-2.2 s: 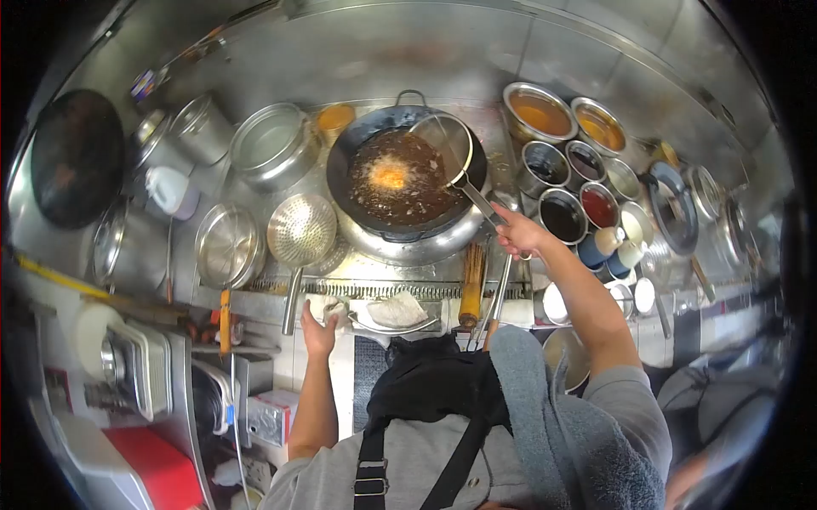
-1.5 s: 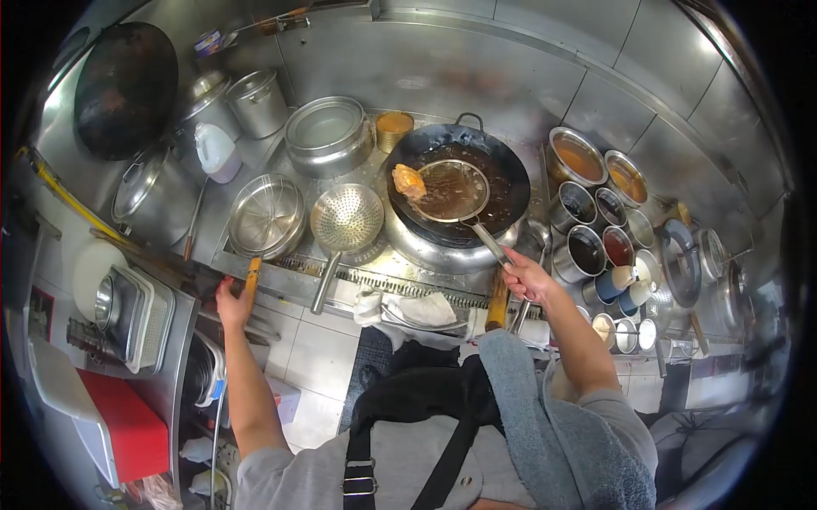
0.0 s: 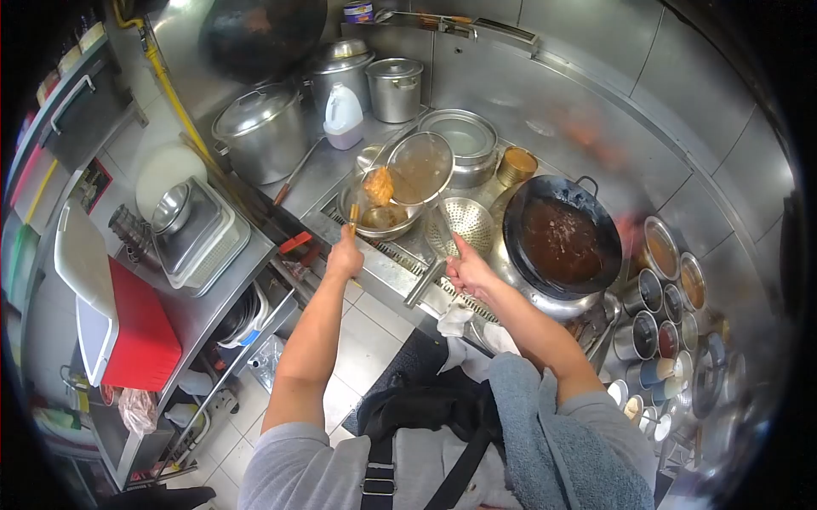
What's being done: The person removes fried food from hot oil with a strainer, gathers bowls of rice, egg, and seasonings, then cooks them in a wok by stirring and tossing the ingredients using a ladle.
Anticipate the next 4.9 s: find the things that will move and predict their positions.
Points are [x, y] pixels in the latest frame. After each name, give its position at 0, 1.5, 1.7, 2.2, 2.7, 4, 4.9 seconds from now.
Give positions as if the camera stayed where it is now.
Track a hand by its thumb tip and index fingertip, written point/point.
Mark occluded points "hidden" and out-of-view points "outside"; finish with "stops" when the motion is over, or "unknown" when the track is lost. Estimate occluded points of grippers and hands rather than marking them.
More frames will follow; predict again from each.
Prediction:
fine mesh strainer with metal handle: [420, 170] [372, 193] [393, 181] [377, 207] [375, 199] hidden hidden
piece of golden fried food: [378, 186] [349, 198] [349, 198] [353, 198] hidden hidden hidden
wire skimmer with wooden handle: [377, 204] [296, 186] [297, 187] [306, 180] [373, 203] hidden hidden
left hand: [353, 249]/[347, 226] [305, 270]/[301, 258] [307, 271]/[303, 260] [311, 267]/[307, 254] [353, 263]/[356, 255] [492, 475]/[499, 487] outside
right hand: [447, 258]/[453, 233] [437, 255]/[424, 224] [455, 253]/[437, 219] [449, 247]/[424, 220] [421, 267]/[418, 252] outside outside

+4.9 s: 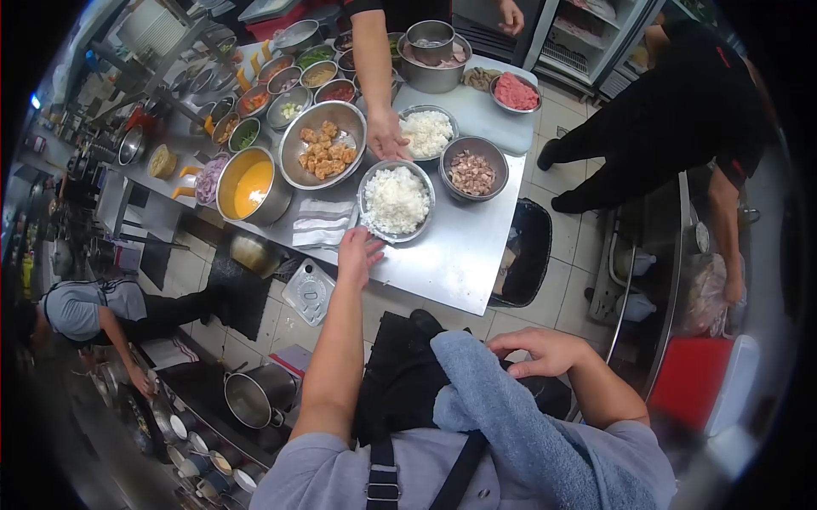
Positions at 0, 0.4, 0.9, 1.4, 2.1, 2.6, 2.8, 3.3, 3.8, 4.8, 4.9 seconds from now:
metal bowl of white rice: [396, 200] [396, 200] [384, 190] [374, 217] outside outside outside outside outside outside outside
small metal spoon: hidden hidden hidden hidden [207, 454] [207, 454] [211, 457] [207, 442] [219, 474] [215, 484] [219, 474]
left hand: [363, 224]/[367, 224] [408, 246]/[409, 247] [380, 221]/[384, 225] [362, 238]/[362, 232] outside outside outside outside outside outside outside
right hand: [508, 376]/[482, 350] [511, 368]/[485, 338] [511, 358]/[489, 328] [472, 348]/[448, 324] [241, 468]/[236, 471] [200, 465]/[193, 454] [199, 465]/[197, 459] [192, 445]/[197, 446] [207, 479]/[209, 476] [199, 486]/[203, 486] [208, 480]/[211, 478]

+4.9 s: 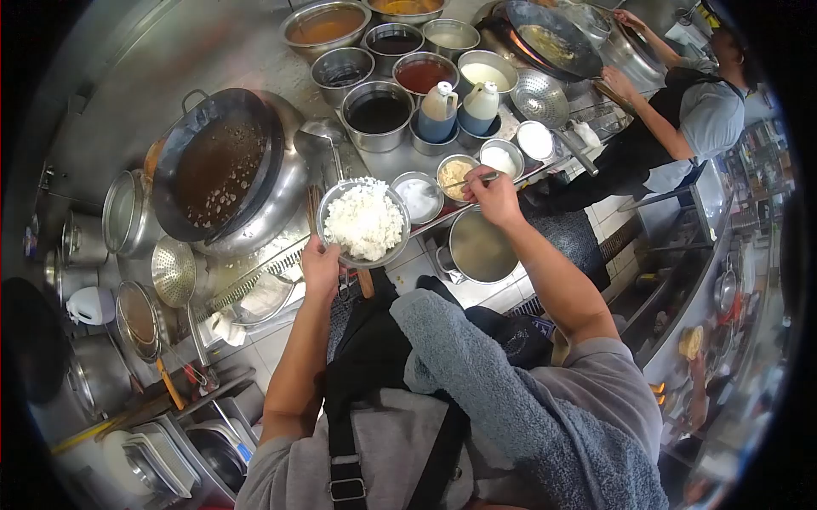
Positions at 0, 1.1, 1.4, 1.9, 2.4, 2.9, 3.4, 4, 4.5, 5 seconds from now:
metal bowl of white rice: [363, 222] [367, 221] [361, 224] [371, 216] [406, 198] [392, 208] [410, 191] [290, 271] [171, 277] [179, 273]
small metal spoon: [460, 184] [497, 180] [490, 181] [501, 187] [532, 167] [524, 166] [522, 167] hidden hidden hidden
long metal ladle with wooden grip: [336, 161] [336, 161] [336, 161] [336, 161] [336, 161] [336, 161] [336, 161] [336, 161] [319, 219] [294, 209]
left hand: [336, 241]/[338, 235] [339, 237]/[341, 228] [335, 240]/[336, 234] [344, 232]/[346, 227] [381, 211]/[382, 208] [370, 222]/[370, 221] [387, 204]/[388, 199] [268, 308]/[265, 303] [168, 309]/[167, 307] [177, 314]/[184, 316]
right hand: [470, 174]/[467, 178] [514, 174]/[511, 177] [500, 174]/[496, 178] [520, 181]/[513, 182] [546, 159]/[539, 164] [541, 163]/[533, 164] [561, 167]/[550, 167] [485, 213]/[485, 216] [348, 267]/[355, 262] [362, 309]/[358, 284]

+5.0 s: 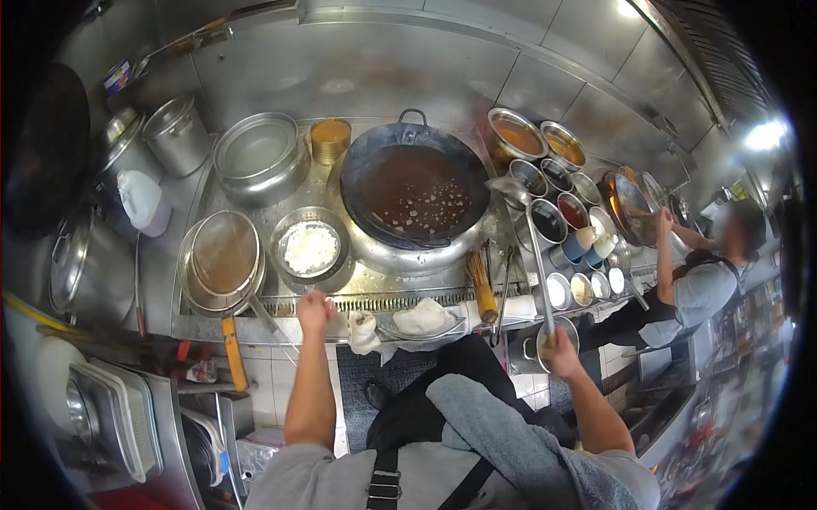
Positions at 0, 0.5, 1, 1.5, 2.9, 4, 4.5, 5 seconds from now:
small white cloth: [363, 331] [357, 327] [365, 315] [421, 257] [367, 270] [295, 312] [288, 313] [278, 312]
long metal ladle with wooden grip: [536, 261] [485, 252] [476, 210] [475, 174] [413, 126] [309, 136] [304, 135] [291, 128]
black wok with two handles: [414, 185] [414, 185] [414, 185] [414, 185] [361, 195] [283, 231] [277, 232] [266, 232]
left hand: [316, 287]/[325, 294] [362, 326]/[350, 315] [363, 300]/[370, 300] [412, 240]/[425, 244] [369, 258]/[367, 256] [281, 300]/[286, 297] [275, 299]/[279, 298] [262, 299]/[268, 298]
right hand: [547, 345]/[549, 328] [538, 307]/[527, 270] [518, 256]/[506, 226] [511, 227]/[506, 197] [465, 154]/[446, 131] [357, 159]/[330, 135] [349, 151]/[322, 129] [332, 136]/[303, 116]

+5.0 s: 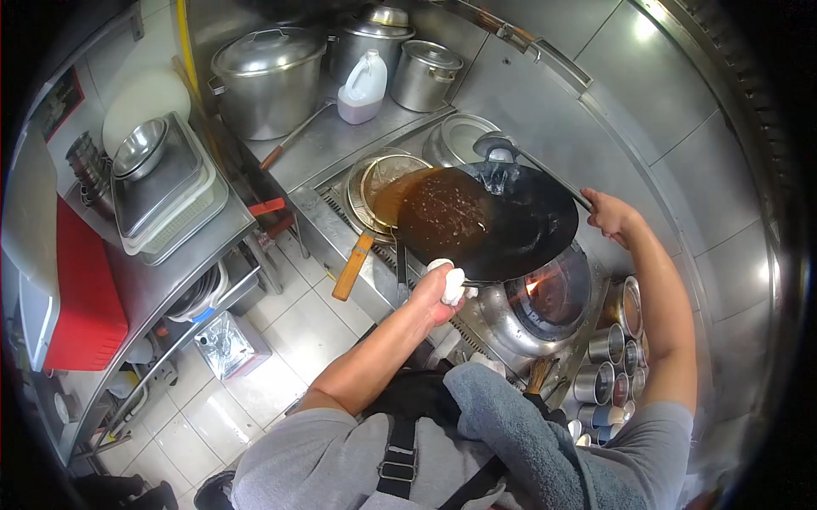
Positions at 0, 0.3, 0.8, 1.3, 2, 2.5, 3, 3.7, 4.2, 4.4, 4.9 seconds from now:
small white cloth: [449, 280] [450, 271] [444, 248] [433, 253] [426, 245] [527, 284] [548, 328] [458, 330] [458, 331] [457, 332] [501, 348]
long metal ladle with wooden grip: [546, 175] [544, 152] [496, 56] [478, 32] [557, 125] [650, 340] [650, 340] [631, 352] [665, 315] [664, 314] [640, 337]
black wok with two handles: [485, 222] [492, 211] [489, 155] [474, 144] [469, 181] [544, 247] [564, 286] stops
left hand: [452, 262]/[457, 265] [452, 251]/[459, 258] [450, 238]/[468, 249] [437, 244]/[452, 258] [433, 238]/[433, 241] [528, 281]/[528, 281] [552, 315]/[548, 324] [455, 334]/[458, 318] [456, 337]/[456, 321] [455, 338]/[454, 321] [516, 316]/[519, 303]
right hand: [595, 221]/[584, 188] [602, 194]/[582, 164] [583, 63]/[546, 49] [559, 35]/[529, 24] [600, 189]/[592, 153] [629, 354]/[635, 350] [641, 350]/[643, 344] [628, 376]/[627, 363] [656, 356]/[662, 335] [656, 359]/[658, 334] [627, 383]/[634, 360]

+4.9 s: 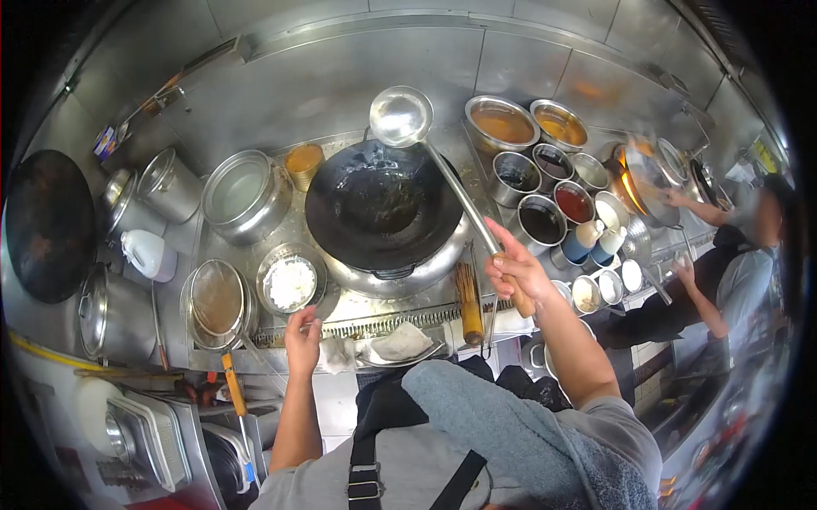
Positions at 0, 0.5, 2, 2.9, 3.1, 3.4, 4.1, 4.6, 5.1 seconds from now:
long metal ladle with wooden grip: [460, 194] [469, 265] hidden outside outside outside outside outside outside
metal bowl of diced meat: hidden hidden outside outside [600, 509] [604, 507] [613, 509] outside outside
left hand: [319, 320]/[313, 306] [418, 314]/[427, 308] outside [606, 500]/[605, 499] [607, 495]/[606, 494] [612, 492]/[611, 492] [621, 495]/[620, 494] [613, 508]/[611, 507] outside
right hand: [497, 262]/[489, 218] [477, 339]/[488, 296] outside outside outside outside outside outside outside

